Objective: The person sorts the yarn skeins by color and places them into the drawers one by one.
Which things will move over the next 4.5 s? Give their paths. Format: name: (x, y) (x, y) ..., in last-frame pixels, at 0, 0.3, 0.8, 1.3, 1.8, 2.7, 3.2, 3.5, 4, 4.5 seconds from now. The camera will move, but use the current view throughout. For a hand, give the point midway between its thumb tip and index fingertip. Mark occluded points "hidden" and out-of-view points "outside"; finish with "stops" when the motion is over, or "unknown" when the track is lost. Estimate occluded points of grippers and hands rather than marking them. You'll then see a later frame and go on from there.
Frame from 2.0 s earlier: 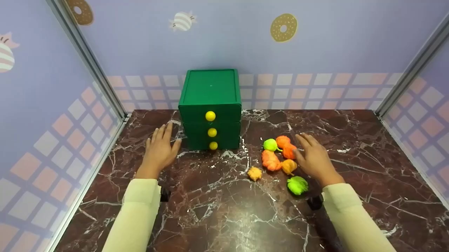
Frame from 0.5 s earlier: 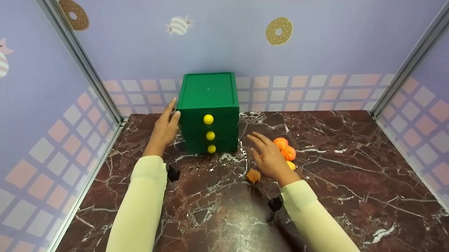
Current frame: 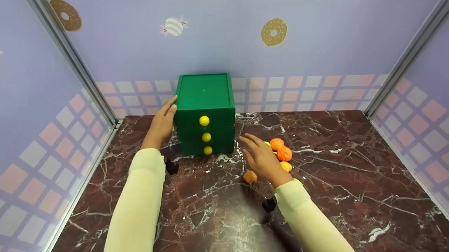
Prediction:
right hand: (239, 141) (236, 140) (227, 138) (219, 133) (214, 129) (208, 123) (204, 120) (204, 121) (205, 121) (206, 125)

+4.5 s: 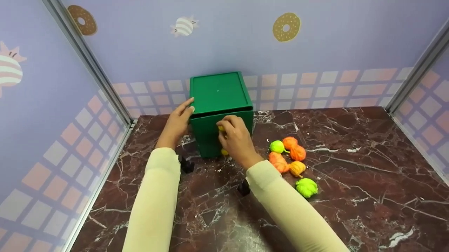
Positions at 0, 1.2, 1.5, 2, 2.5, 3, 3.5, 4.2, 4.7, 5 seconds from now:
right hand: (217, 124) (219, 135) (219, 135) (219, 136) (228, 139) (242, 142) (246, 149) (248, 160) (250, 163) (252, 164)

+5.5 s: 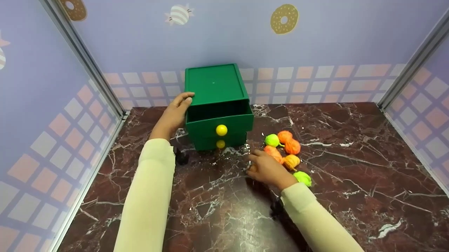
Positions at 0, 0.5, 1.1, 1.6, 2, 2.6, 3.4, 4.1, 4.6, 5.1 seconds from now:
small golden yellow yarn skein: (253, 169) (254, 169) (254, 168) (254, 168) (253, 163) (250, 159) (244, 151) (242, 142) (241, 134) (242, 124)
right hand: (244, 164) (246, 169) (247, 170) (247, 169) (245, 161) (243, 156) (236, 149) (234, 140) (234, 130) (234, 120)

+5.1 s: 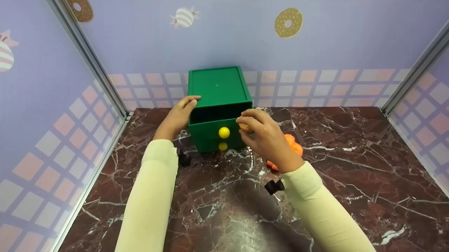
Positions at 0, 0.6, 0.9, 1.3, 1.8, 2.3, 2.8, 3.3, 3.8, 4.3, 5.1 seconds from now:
small golden yellow yarn skein: (245, 127) (245, 116) (244, 113) (243, 109) (237, 115) stops
right hand: (237, 122) (237, 112) (236, 110) (236, 108) (237, 110) (243, 112) (256, 117) (264, 123) (272, 129) (277, 136) (282, 148)

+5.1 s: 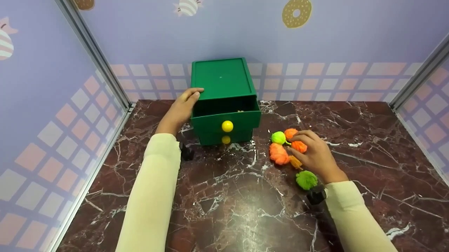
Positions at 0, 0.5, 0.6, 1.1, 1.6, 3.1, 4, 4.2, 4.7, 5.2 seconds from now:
golden yellow yarn skein: (296, 162) (296, 162) (296, 162) (296, 162) (297, 160) (299, 156) (298, 151) (298, 149) (298, 146) (299, 144)
large neon green yarn skein: (307, 180) (307, 180) (307, 180) (307, 180) (307, 180) (307, 180) (307, 180) (305, 178) (303, 175) (302, 172)
right hand: (286, 143) (288, 149) (288, 151) (288, 154) (288, 157) (291, 154) (292, 149) (293, 148) (293, 145) (293, 142)

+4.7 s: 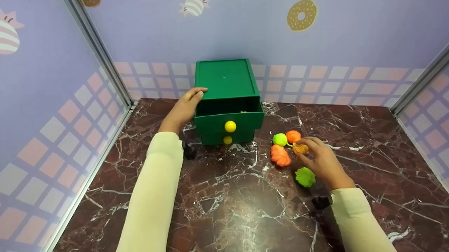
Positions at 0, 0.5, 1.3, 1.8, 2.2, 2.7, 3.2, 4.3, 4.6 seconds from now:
golden yellow yarn skein: (300, 148) (301, 146) (300, 139) (297, 133) (292, 129) (286, 122) (281, 118) (264, 107) (259, 104)
large neon green yarn skein: (305, 177) (304, 174) (295, 172) stops
right hand: (294, 147) (294, 144) (294, 139) (291, 132) (286, 128) (280, 121) (275, 116) (259, 106) (254, 103)

